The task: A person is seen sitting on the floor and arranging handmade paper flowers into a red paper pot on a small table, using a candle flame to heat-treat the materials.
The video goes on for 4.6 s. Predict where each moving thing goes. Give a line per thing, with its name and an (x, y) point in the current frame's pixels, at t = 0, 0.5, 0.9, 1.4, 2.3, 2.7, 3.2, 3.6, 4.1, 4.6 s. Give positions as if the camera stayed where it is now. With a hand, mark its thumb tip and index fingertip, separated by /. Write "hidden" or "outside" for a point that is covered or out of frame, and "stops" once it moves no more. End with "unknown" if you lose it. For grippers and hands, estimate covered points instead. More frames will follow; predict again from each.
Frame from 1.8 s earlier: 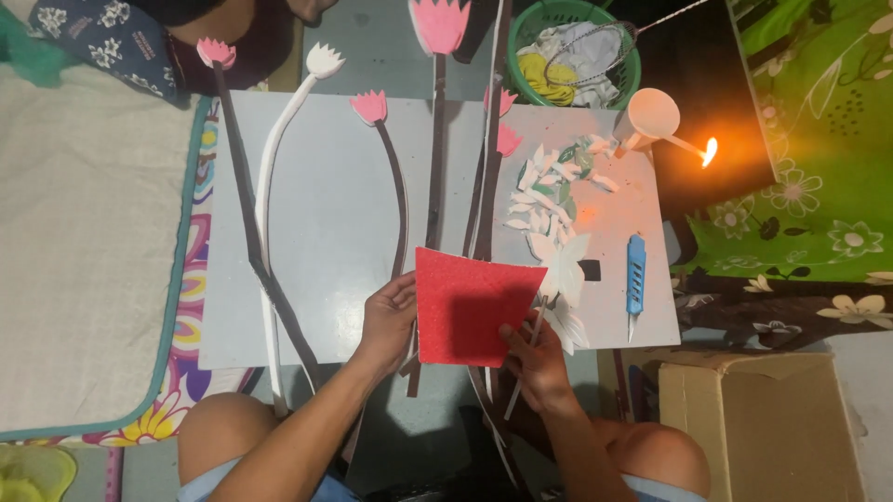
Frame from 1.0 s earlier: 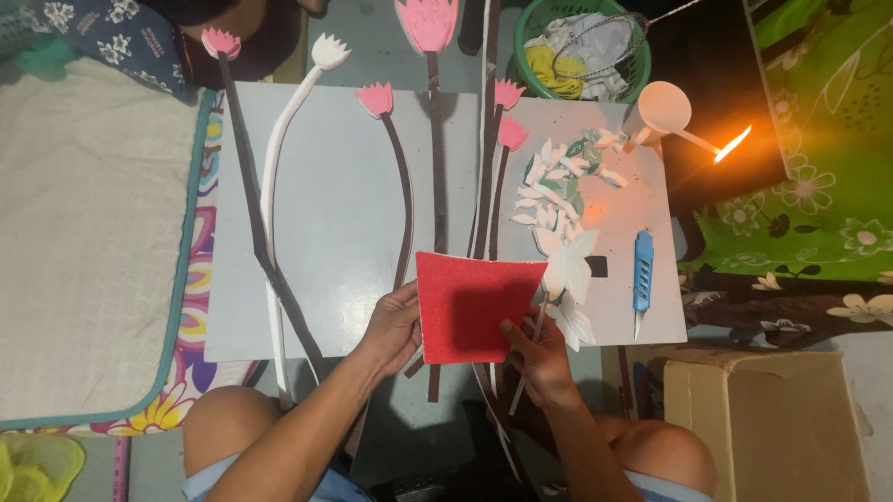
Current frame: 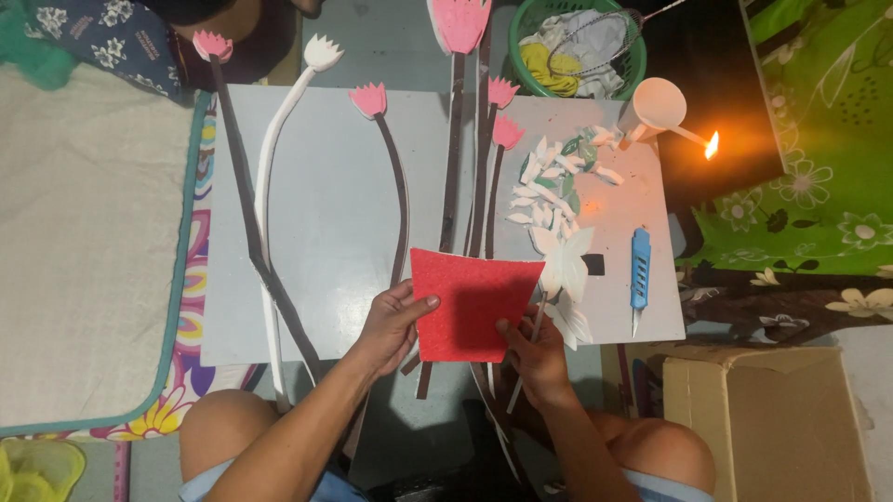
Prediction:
red paper pot cutout: (470, 308) (468, 302) (464, 298) (461, 301) (460, 302) (459, 300) (459, 298) (456, 297) stops
pink paper flower with narrow bloom: (481, 146) (471, 156) (467, 181) (457, 204) stops
pink paper flower with wide bloom: (451, 202) (426, 207) (424, 217) (425, 225) stops
thin glue stick: (530, 349) (525, 345) (522, 342) (519, 344) (517, 343) (516, 343) (515, 342) (518, 342) (534, 313) (606, 253)
left hand: (436, 300)/(436, 278) (434, 293)/(432, 273) (432, 287)/(428, 275) (432, 285)/(432, 286) (429, 285)/(432, 293) (430, 285)/(428, 290) (428, 291)/(411, 279) (418, 297)/(405, 287) (420, 294)/(408, 292) (420, 293)/(411, 292)
right hand: (500, 315)/(505, 307) (493, 309)/(500, 306) (494, 308)/(496, 300) (489, 306)/(491, 301) (486, 306)/(489, 302) (485, 306)/(489, 300) (493, 308)/(497, 299) (484, 308)/(497, 294) (541, 302)/(529, 283) (615, 246)/(619, 230)

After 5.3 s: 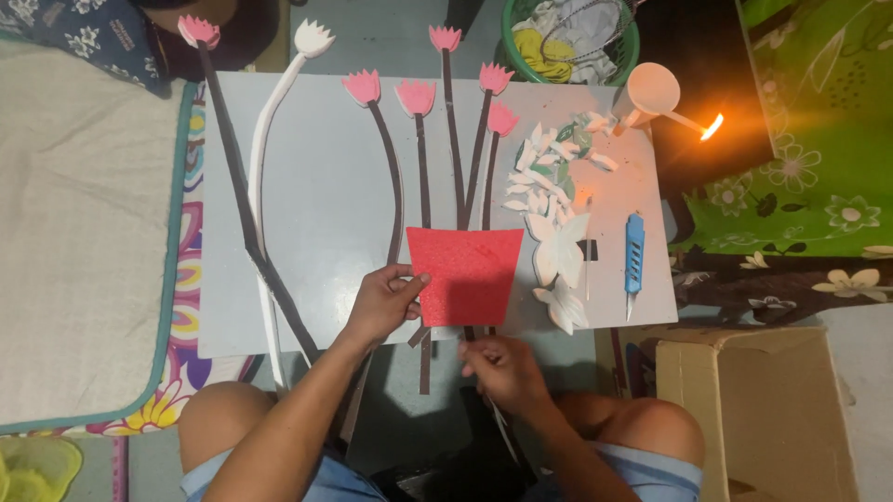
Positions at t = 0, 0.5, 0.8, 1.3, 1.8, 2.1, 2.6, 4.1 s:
red paper pot cutout: (465, 278) (469, 270) (476, 274) (471, 272) (464, 275) (416, 251) (407, 223) (400, 227)
pink paper flower with narrow bloom: (459, 192) (460, 160) (465, 132) (457, 156) (462, 117) (426, 100) (387, 103) (365, 123)
blue utility knife: (633, 259) (633, 259) (633, 259) (633, 259) (633, 259) (633, 259) (633, 259) (667, 296)
left hand: (424, 279)/(422, 277) (427, 272)/(426, 268) (432, 279)/(429, 271) (427, 277)/(426, 270) (425, 266)/(442, 251) (390, 240)/(421, 233) (436, 232)/(377, 218) (409, 233)/(380, 225)
right hand: (464, 352)/(463, 360) (477, 332)/(473, 334) (465, 339)/(463, 340) (453, 346)/(452, 328) (422, 332)/(461, 303) (442, 295)/(442, 277) (438, 265)/(447, 249) (674, 307)/(678, 286)

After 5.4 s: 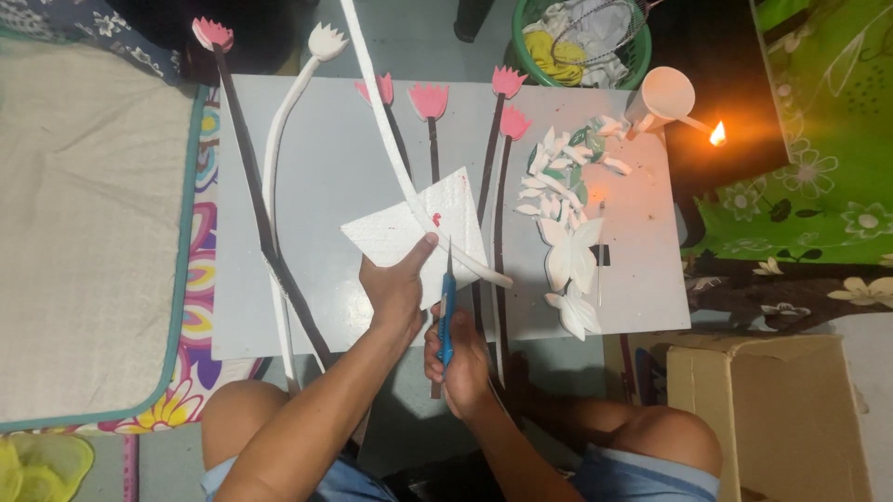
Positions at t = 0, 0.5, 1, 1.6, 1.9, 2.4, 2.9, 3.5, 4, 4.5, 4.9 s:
pink paper flower with narrow bloom: (384, 125) (383, 127) (387, 126) (386, 126) (389, 123) (400, 115) (413, 111) (401, 108) (399, 110) (411, 135) (429, 109)
blue utility knife: (446, 310) (443, 310) (441, 310) (439, 309) (438, 315) (477, 260) (480, 250) (645, 249) (638, 265) (615, 291) (615, 291)
left hand: (429, 242)/(402, 233) (428, 243)/(403, 235) (430, 243)/(404, 235) (428, 243)/(399, 235) (429, 241)/(403, 233) (444, 242)/(395, 233) (445, 240)/(393, 231) (433, 238)/(389, 231) (431, 244)/(392, 234) (437, 251)/(404, 241) (431, 248)/(418, 241)
right hand: (461, 313)/(429, 312) (455, 315)/(429, 312) (453, 314)/(427, 313) (448, 312)/(436, 322) (450, 320)/(437, 325) (445, 277)/(477, 264) (473, 254)/(477, 265) (625, 261)/(641, 265) (625, 271)/(642, 275) (441, 229)/(456, 210) (441, 232)/(452, 222)

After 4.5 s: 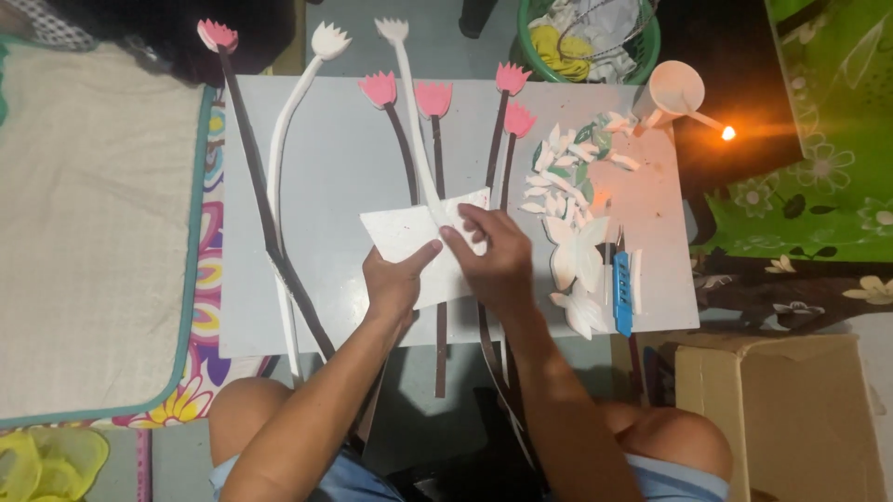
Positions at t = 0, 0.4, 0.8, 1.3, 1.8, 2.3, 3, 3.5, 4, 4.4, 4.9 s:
red paper pot cutout: (426, 247) (430, 245) (439, 245) (467, 258) (460, 275) (462, 281) stops
pink paper flower with narrow bloom: (414, 132) (432, 106) (443, 103) (449, 111) (424, 127) (420, 126) (412, 131) stops
thin glue stick: (606, 254) (606, 254) (606, 254) (606, 254) (606, 254) (606, 254) (606, 245) (607, 248) (693, 196) (716, 169) (678, 189)
left hand: (440, 250)/(407, 239) (434, 246)/(422, 239) (414, 250)/(411, 217) (430, 244)/(442, 232) (444, 266)/(440, 246) (447, 267)/(442, 250) (450, 252)/(438, 249) stops
right hand: (444, 228)/(459, 209) (444, 231)/(454, 220) (447, 232)/(461, 221) (472, 250)/(482, 238) (460, 270)/(470, 258) (458, 274)/(470, 261) (617, 259)/(617, 259) (607, 276)/(613, 278) (674, 246)/(683, 242) (705, 217)/(708, 215) (679, 239)/(682, 231)

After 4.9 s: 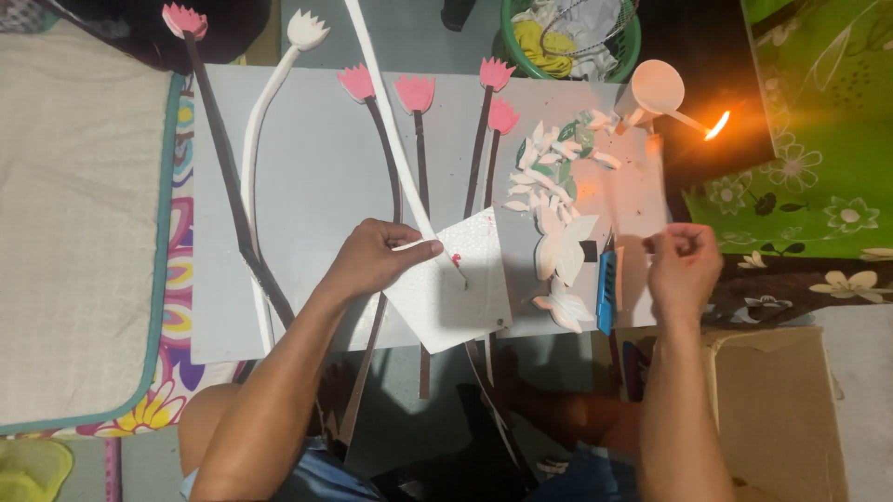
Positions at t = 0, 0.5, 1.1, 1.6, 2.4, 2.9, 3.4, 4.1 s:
red paper pot cutout: (451, 282) (449, 274) (443, 264) (449, 270) (448, 273) (440, 273) (447, 271) (445, 283)
pink paper flower with narrow bloom: (392, 132) (373, 135) (381, 129) (383, 131) (399, 138) (396, 142) (399, 136) (413, 129)
thin glue stick: (659, 188) (528, 280) (514, 252) (508, 275) (494, 285) (517, 292) (652, 229) (619, 235)
left hand: (438, 250)/(426, 249) (427, 242)/(416, 241) (430, 236)/(390, 188) (434, 235)/(425, 192) (438, 246)/(428, 195) (441, 246)/(427, 193) (444, 251)/(431, 196) (448, 263)/(444, 204)
right hand: (659, 237)/(662, 230) (557, 303)/(547, 290) (511, 291)/(516, 270) (535, 288)/(526, 279) (515, 287)/(511, 284) (538, 301)/(537, 293) (657, 245)/(660, 240) (450, 287)/(512, 212)

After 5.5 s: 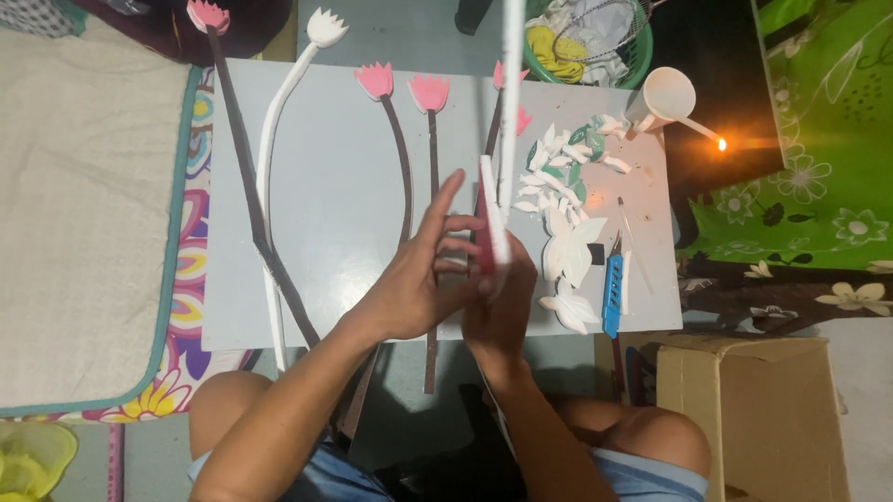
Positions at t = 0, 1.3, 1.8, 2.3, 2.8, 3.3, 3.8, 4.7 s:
red paper pot cutout: (487, 223) (462, 273) (462, 273) (463, 274) (460, 279) (458, 278) (426, 246) (489, 287)
pink paper flower with narrow bloom: (511, 112) (505, 103) (522, 103) (504, 104) (501, 103) (499, 106) (414, 84) (499, 108)
pink paper flower with wide bloom: (433, 181) (433, 181) (433, 181) (433, 181) (433, 181) (433, 181) (433, 181) (455, 201)
left hand: (490, 284)/(458, 171) (444, 276)/(447, 257) (443, 272)/(447, 252) (443, 274)/(448, 254) (439, 277)/(444, 259) (438, 271)/(441, 255) (407, 242)/(401, 230) (447, 276)/(427, 286)
right hand: (479, 263)/(483, 228) (489, 206)/(487, 200) (494, 207)/(489, 205) (491, 211)/(486, 205) (481, 241)/(484, 223) (476, 238)/(479, 220) (505, 209)/(479, 224) (525, 286)/(526, 257)

